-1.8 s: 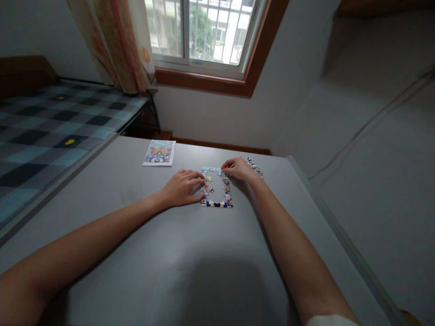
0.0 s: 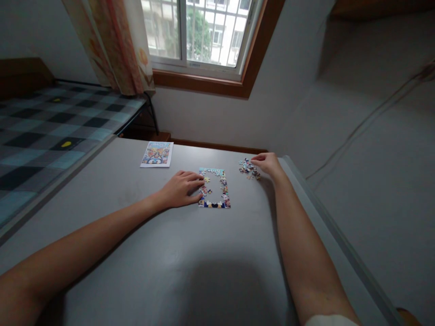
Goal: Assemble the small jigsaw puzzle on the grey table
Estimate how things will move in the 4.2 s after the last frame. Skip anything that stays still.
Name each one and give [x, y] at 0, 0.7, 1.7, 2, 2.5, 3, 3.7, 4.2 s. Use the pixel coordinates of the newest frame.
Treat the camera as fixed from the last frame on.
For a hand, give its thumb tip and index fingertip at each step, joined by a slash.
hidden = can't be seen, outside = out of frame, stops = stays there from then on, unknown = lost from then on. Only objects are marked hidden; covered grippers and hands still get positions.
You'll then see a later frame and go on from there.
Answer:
light multicoloured puzzle piece: [241, 169] [241, 169] [208, 169] stops
right hand: [250, 162]/[251, 162] [242, 170]/[242, 167] [209, 169]/[208, 168] [209, 172]/[206, 172] [208, 172]/[206, 172] [211, 172]/[206, 173] [209, 175]/[207, 177] [249, 160]/[244, 158]

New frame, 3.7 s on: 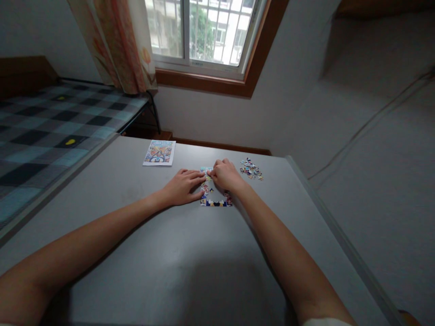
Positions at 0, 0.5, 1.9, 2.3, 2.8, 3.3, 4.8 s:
blue and black puzzle piece: hidden [249, 158] [221, 183] [214, 192] stops
right hand: [211, 174]/[209, 176] [251, 159]/[246, 157] [221, 183]/[221, 182] [216, 193]/[214, 193] [214, 190]/[211, 191] [214, 191]/[212, 190] [249, 177]/[249, 173]

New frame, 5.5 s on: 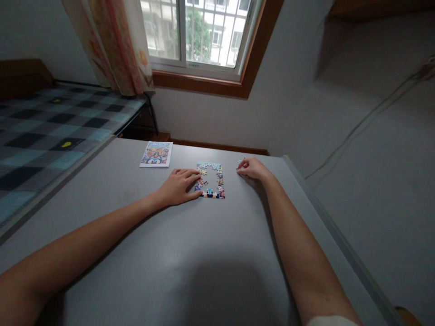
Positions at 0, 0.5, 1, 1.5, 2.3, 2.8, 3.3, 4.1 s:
dark patterned puzzle piece: [238, 170] [236, 168] [228, 166] [211, 173] [202, 178] stops
left hand: [201, 193]/[202, 179] [201, 193]/[202, 179] [200, 193]/[203, 179] [201, 190]/[202, 177] [198, 182]/[198, 179] stops
right hand: [238, 173]/[239, 170] [237, 170]/[238, 168] [227, 165]/[232, 165] [213, 176]/[211, 173] [202, 178]/[203, 175] [206, 169]/[207, 170] [220, 166]/[218, 168] [220, 167]/[217, 168]

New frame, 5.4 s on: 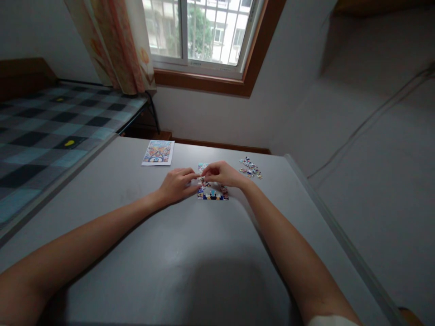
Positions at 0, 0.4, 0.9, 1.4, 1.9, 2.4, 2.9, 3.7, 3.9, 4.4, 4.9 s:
dark patterned puzzle piece: [203, 178] [210, 180] [212, 178] [211, 180] [213, 178] [213, 177] [210, 179] [213, 175] [230, 171] [241, 178] [241, 178]
right hand: [204, 181]/[202, 179] [212, 183]/[209, 182] [212, 181]/[211, 179] [215, 180]/[210, 181] [217, 177]/[212, 179] [216, 176]/[212, 178] [214, 177]/[210, 180] [217, 177]/[216, 177] [233, 172]/[232, 173] [257, 177]/[263, 175] [259, 181]/[261, 177]

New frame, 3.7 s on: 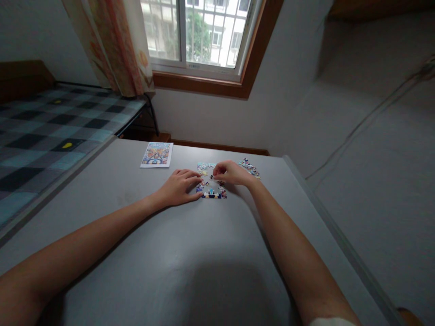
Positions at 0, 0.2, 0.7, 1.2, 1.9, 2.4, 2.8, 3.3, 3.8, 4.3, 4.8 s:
dark patterned puzzle piece: [212, 177] [229, 173] [241, 179] stops
yellow patterned puzzle piece: hidden hidden [257, 177] [257, 178] [222, 169] [218, 173] [218, 174] [216, 176] [215, 176] [209, 174] [207, 177]
right hand: [216, 179]/[215, 178] [232, 173]/[231, 174] [256, 178]/[261, 177] [258, 182]/[260, 178] [222, 171]/[223, 170] [215, 173]/[218, 173] [216, 175]/[218, 174] [216, 177]/[218, 175] [214, 176]/[217, 176] [210, 175]/[207, 175] [208, 178]/[205, 179]

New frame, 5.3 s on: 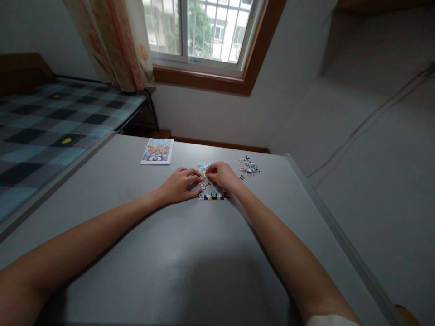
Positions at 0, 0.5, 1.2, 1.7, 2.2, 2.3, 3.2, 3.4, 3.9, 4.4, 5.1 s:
yellow patterned puzzle piece: [207, 175] [206, 177] [206, 177] [205, 177] [205, 177] [207, 176] [212, 172] [211, 174] [213, 175] [209, 178] [217, 172]
right hand: [209, 176]/[205, 177] [209, 180]/[209, 179] [210, 179]/[209, 180] [206, 179]/[205, 177] [208, 180]/[206, 177] [209, 180]/[206, 176] [212, 173]/[211, 173] [210, 175]/[211, 175] [210, 177]/[214, 177] [208, 180]/[210, 180] [219, 171]/[218, 172]

